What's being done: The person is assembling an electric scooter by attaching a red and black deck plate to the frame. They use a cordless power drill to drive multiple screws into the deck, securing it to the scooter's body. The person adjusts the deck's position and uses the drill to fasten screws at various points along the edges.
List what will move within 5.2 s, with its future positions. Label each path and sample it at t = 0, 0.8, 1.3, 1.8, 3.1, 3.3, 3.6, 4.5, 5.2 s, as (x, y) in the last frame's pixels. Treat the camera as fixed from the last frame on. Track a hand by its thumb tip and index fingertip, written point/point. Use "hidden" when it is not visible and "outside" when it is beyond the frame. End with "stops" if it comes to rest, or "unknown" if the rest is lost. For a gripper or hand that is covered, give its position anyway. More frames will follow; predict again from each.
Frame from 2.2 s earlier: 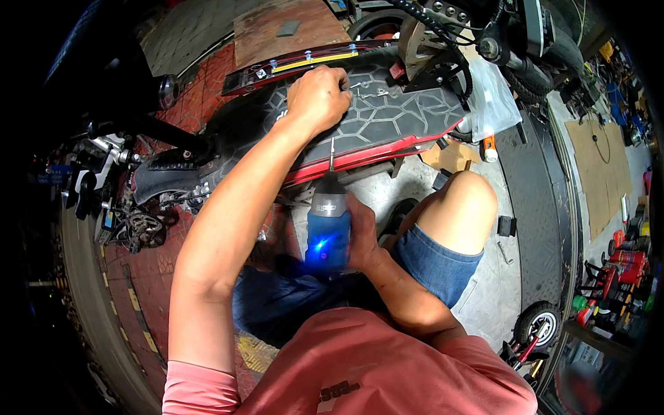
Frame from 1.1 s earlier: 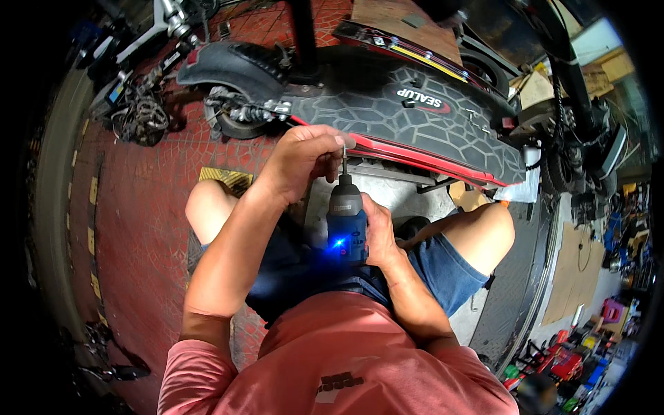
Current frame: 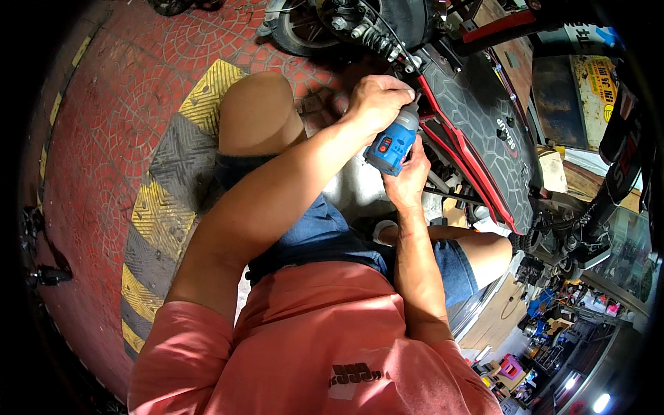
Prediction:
blue cordless drill: (393, 143) (389, 140) (388, 137) (368, 137) (481, 233) (479, 232) (474, 228) (486, 242) (483, 240)
left hand: (410, 92)/(411, 92) (398, 91)/(401, 95) (413, 91)/(413, 99) (407, 100)/(405, 110) (523, 183)/(520, 186) (519, 184)/(519, 189) (516, 186)/(516, 191) (514, 168)/(518, 167) (519, 175)/(521, 170)
right hand: (380, 149)/(395, 138) (377, 143)/(389, 135) (373, 141)/(388, 133) (367, 152)/(395, 127) (475, 225)/(487, 218) (472, 226)/(486, 218) (465, 228)/(480, 215) (482, 231)/(495, 226) (475, 226)/(489, 222)

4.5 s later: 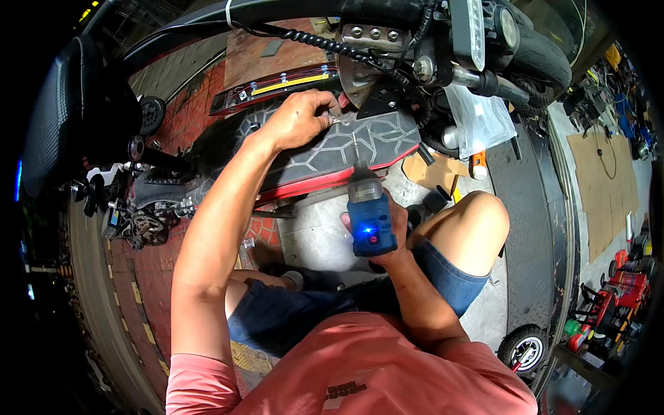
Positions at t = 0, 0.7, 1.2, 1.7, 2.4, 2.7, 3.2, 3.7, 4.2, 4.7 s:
blue cordless drill: (369, 216) (375, 213) (335, 234) (320, 253) (303, 305) (322, 313) (427, 254) (547, 247) (500, 208) (520, 182)
small silver screw: hidden hidden (287, 173) (274, 201) (257, 267) (268, 289) hidden hidden hidden hidden
left hand: (327, 121)/(332, 112) (323, 125)/(319, 120) (279, 174)/(282, 171) (264, 196)/(271, 193) (247, 266)/(260, 262) (260, 288)/(272, 281) (316, 253)/(332, 238) (344, 208)/(348, 183) (509, 207)/(485, 176) (484, 198)/(473, 167)
right hand: (345, 218)/(358, 193) (344, 216)/(354, 195) (316, 247)/(318, 228) (315, 270)/(308, 236) (314, 316)/(300, 282) (328, 326)/(317, 294) (401, 277)/(387, 260) (536, 257)/(509, 214) (523, 222)/(473, 153) (550, 203)/(505, 180)

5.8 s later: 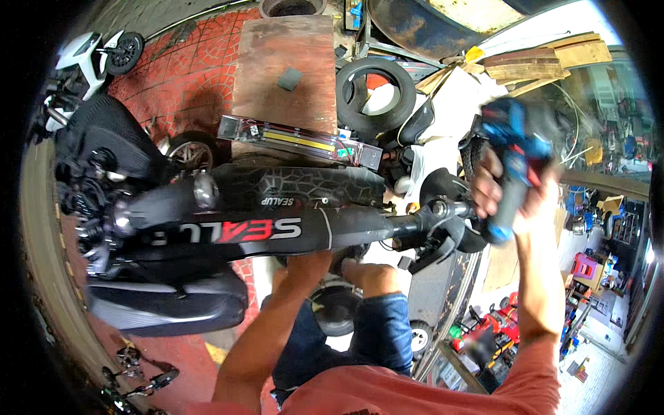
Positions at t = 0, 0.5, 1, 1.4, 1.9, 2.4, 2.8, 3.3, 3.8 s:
blue cordless drill: (516, 161) (335, 88) (299, 95) stops
long red and black scooter side panel: (299, 141) (299, 141) (299, 141) (299, 141) (299, 141) (301, 153) (291, 153) (296, 127) (287, 156)
left hand: (325, 236)/(319, 219) (259, 213)/(239, 206) (268, 206)/(239, 201) (268, 204)/(240, 200) (269, 205)/(241, 200) (255, 197)/(238, 192) (278, 168)/(270, 160) (280, 161)/(271, 155) (268, 162)/(262, 153)
right hand: (559, 163)/(493, 171) (325, 84)/(327, 104) (289, 103)/(301, 114) (306, 111)/(311, 101) (316, 107)/(322, 94) (349, 159)/(355, 152) (356, 159)/(359, 147) (360, 160)/(365, 148) (355, 167)/(355, 151)

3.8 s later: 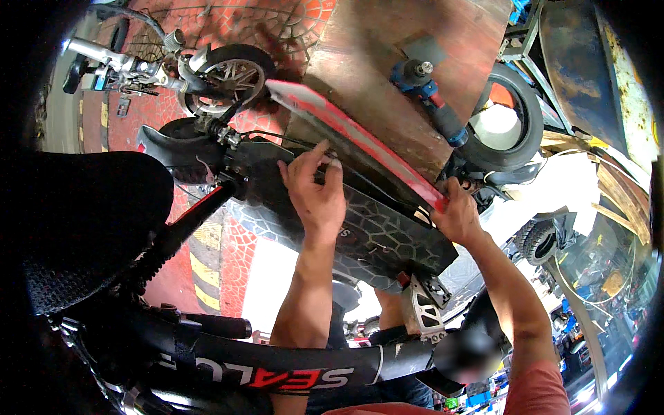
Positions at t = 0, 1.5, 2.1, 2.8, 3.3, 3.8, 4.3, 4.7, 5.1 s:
long red and black scooter side panel: (361, 143) (336, 147) (347, 158) (350, 165) (348, 166) (350, 164) stops
right hand: (434, 208)/(445, 189) (367, 176)/(370, 149) (371, 181)/(372, 156) (371, 185)/(372, 152) (372, 178)/(368, 148) (363, 180)/(365, 150) (335, 160)/(372, 148) (343, 161)/(376, 143) (354, 157)/(373, 143)

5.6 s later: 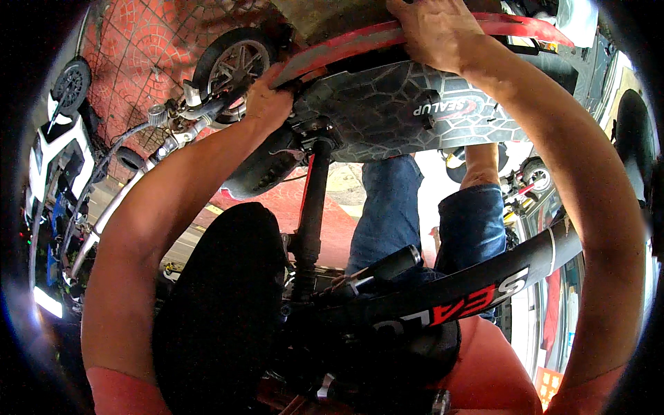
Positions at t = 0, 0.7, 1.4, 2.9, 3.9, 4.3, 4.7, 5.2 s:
long red and black scooter side panel: (413, 32) (412, 38) (423, 44) (435, 40) (418, 39) (417, 40) (416, 39) (406, 44)
left hand: (296, 83)/(290, 65) (285, 87)/(292, 74) (293, 78)/(299, 77) (310, 85)/(306, 64) (310, 78)/(306, 68) (313, 81)/(309, 65) (312, 69)/(313, 73) (315, 78)/(315, 73)
right hand: (406, 32)/(398, 1) (408, 53)/(410, 7) (409, 55)/(414, 19) (408, 64)/(420, 17) (409, 54)/(423, 6) (410, 57)/(425, 13) (410, 51)/(419, 15) (408, 55)/(395, 31)

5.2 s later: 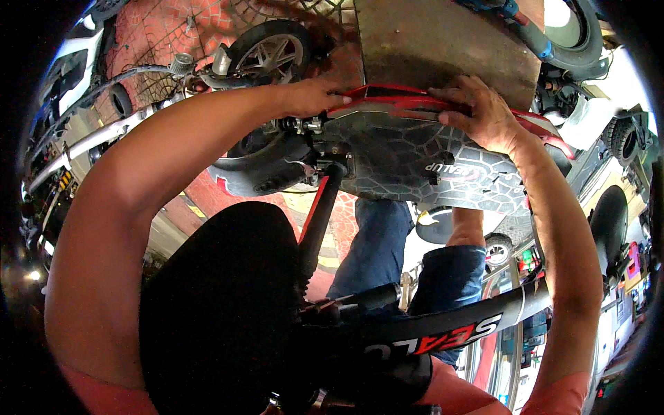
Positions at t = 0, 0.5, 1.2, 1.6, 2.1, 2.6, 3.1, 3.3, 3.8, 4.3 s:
long red and black scooter side panel: (441, 105) (441, 107) (444, 110) (444, 105) (450, 109) (484, 108) (493, 102) (496, 108) (497, 105) (471, 112)
left hand: (349, 101)/(345, 96) (324, 112)/(332, 106) (333, 113)/(329, 105) (335, 108)/(337, 97) (346, 106)/(343, 99) (379, 110)/(381, 85) (491, 145)/(502, 98) (487, 144)/(495, 99) (491, 155)/(499, 98) (507, 158)/(494, 105)
right hand: (442, 116)/(438, 90) (441, 120)/(436, 98) (381, 118)/(408, 88) (379, 113)/(409, 86) (389, 118)/(406, 98) (551, 134)/(556, 115) (633, 249)/(645, 232) (639, 293)/(645, 275) unknown

